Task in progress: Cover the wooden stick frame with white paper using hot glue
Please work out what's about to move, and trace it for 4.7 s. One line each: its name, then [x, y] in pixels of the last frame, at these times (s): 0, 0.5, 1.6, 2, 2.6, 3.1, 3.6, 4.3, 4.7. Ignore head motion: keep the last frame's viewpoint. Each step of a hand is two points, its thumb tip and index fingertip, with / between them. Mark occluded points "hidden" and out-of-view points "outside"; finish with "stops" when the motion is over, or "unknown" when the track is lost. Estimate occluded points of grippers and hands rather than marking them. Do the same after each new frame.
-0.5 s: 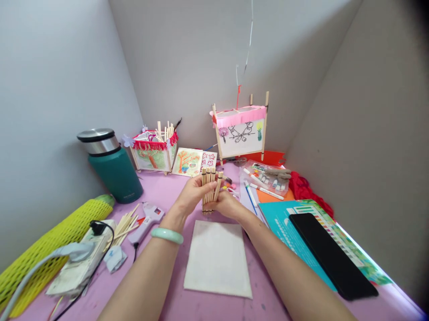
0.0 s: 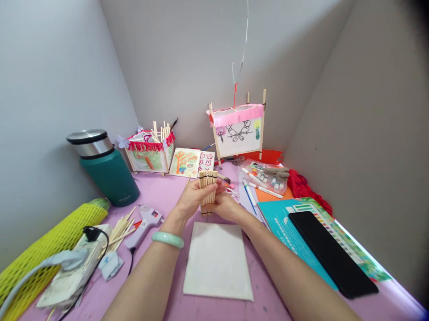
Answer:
white paper-covered panel: [218, 259] [218, 259] [218, 259] [218, 259] [221, 274] [218, 209] [184, 229] stops
bundle of marked wooden sticks: [208, 193] [209, 192] [191, 223] [173, 243] [173, 235] [167, 240] [135, 278] [137, 284] [140, 279]
marked wooden stick pair: hidden hidden [220, 226] [237, 211] stops
marked wooden stick pair: hidden hidden hidden [170, 270] [191, 263] stops
left hand: [220, 185]/[220, 183] [222, 186]/[224, 185] [208, 204]/[209, 208] [191, 238]/[183, 249] [184, 238]/[181, 246] [183, 217]/[183, 226] [166, 262]/[158, 260] [169, 268]/[160, 264] [169, 270]/[165, 267]
right hand: [204, 209]/[204, 207] [204, 209]/[201, 204] [215, 228]/[222, 242] [225, 235]/[224, 231] [229, 238]/[223, 237] [246, 201]/[241, 196] [210, 215]/[207, 209] [210, 218]/[206, 212] [210, 218]/[206, 214]

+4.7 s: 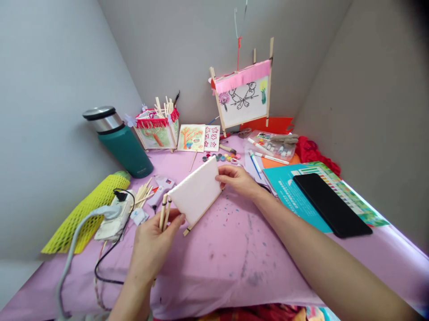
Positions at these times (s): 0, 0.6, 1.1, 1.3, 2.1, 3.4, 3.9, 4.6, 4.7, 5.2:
white paper-covered panel: [195, 192] [193, 193] [194, 192] [194, 192] [207, 169] stops
bundle of marked wooden sticks: [163, 221] [164, 223] [167, 221] [167, 220] [190, 195] [186, 153] [205, 158] [177, 154] stops
marked wooden stick pair: [240, 170] [240, 170] [240, 170] [240, 170] [240, 170] [254, 190] [224, 165] hidden hidden hidden
left hand: [184, 215]/[181, 216] [186, 214]/[178, 214] [188, 213]/[178, 212] [187, 213]/[178, 213] [200, 202]/[196, 200] [194, 144]/[194, 148] [215, 167]/[216, 165] [187, 151]/[183, 150] [188, 153]/[183, 151] [197, 149]/[193, 147]
right hand: [216, 179]/[213, 176] [219, 178]/[212, 176] [220, 181]/[213, 178] [220, 181]/[213, 179] [230, 170]/[225, 169] [244, 172]/[248, 176] [229, 164]/[225, 168] [221, 179]/[215, 181] stops

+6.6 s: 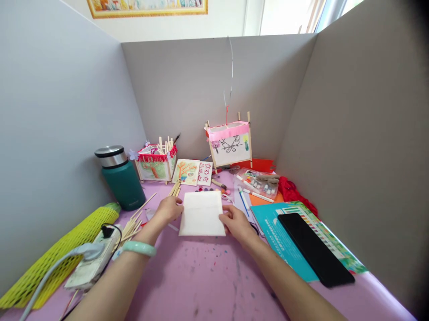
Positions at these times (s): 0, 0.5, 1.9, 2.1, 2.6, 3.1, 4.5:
white paper-covered panel: [202, 213] [210, 252] [214, 244] stops
black smartphone: [312, 248] [312, 248] [312, 248] [303, 241] [297, 253] [259, 282] [271, 290]
colorful picture book: [300, 237] [300, 237] [300, 237] [300, 237] [300, 237] [300, 237] [304, 226]
left hand: [186, 205]/[182, 205] [194, 244]/[195, 227] [252, 317]/[274, 312] [205, 253]/[216, 252] [193, 236]/[197, 231] [198, 265]/[201, 237] [283, 213]/[284, 214]
right hand: [221, 217]/[218, 211] [226, 247]/[226, 231] [266, 229]/[264, 222] [295, 238]/[308, 225] [294, 258]/[296, 231] [272, 307]/[260, 260] [302, 268]/[301, 256]

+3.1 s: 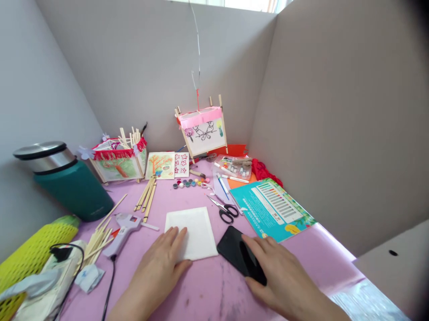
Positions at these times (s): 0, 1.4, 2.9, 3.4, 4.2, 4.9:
black smartphone: [243, 256] [253, 260] [292, 248] [294, 237] [337, 275] [337, 275]
colorful picture book: [270, 209] [280, 198] [192, 177] [188, 181] [185, 181] [181, 207]
left hand: [184, 257]/[184, 230] [258, 191]/[259, 191] [131, 174]/[130, 168] [130, 181]/[130, 178] [110, 180]/[115, 174] unknown
right hand: [255, 273]/[242, 236] [276, 235]/[274, 224] [310, 266]/[297, 231] [291, 241]/[286, 218] [204, 159]/[207, 152] [215, 123]/[210, 127]

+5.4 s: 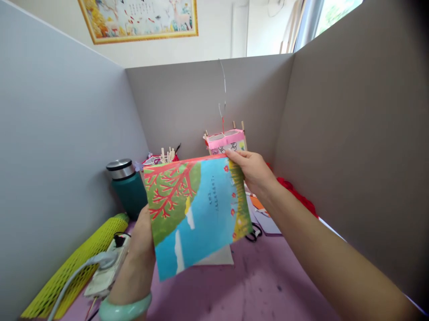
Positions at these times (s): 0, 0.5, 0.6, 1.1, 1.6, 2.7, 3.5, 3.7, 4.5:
colorful picture book: [198, 210] [217, 256] [218, 261] [228, 286] [234, 292] [230, 254] [229, 273] [234, 284] [232, 309]
left hand: [170, 198]/[170, 195] [171, 207]/[181, 206] [178, 208]/[191, 212] [204, 233]/[200, 241] [222, 241]/[218, 245] [204, 255]/[198, 245] [204, 270]/[201, 251] [205, 273]/[200, 261] [205, 300]/[197, 280]
right hand: [224, 149]/[226, 161] [242, 193]/[251, 206] [245, 200]/[253, 212] [264, 234]/[279, 246] [235, 250]/[252, 267] [257, 230]/[248, 227] [258, 228]/[250, 228] [259, 235]/[252, 236] [263, 241]/[252, 251]

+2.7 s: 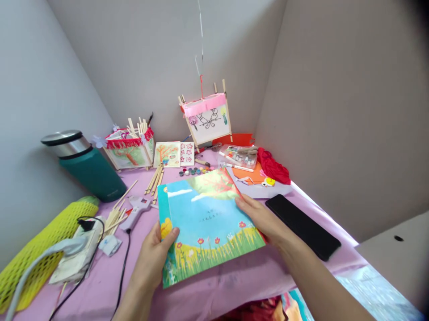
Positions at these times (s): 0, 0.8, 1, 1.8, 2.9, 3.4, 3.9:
colorful picture book: [209, 223] [208, 239] [213, 247] [210, 268] [212, 253] [209, 254] [206, 255]
left hand: [182, 227]/[178, 218] [182, 241]/[180, 223] [184, 243]/[181, 232] [182, 268]/[177, 250] unknown
right hand: [235, 198]/[227, 196] [237, 196]/[229, 197] [237, 203]/[231, 204] [241, 207]/[230, 216] [246, 230]/[246, 237] unknown

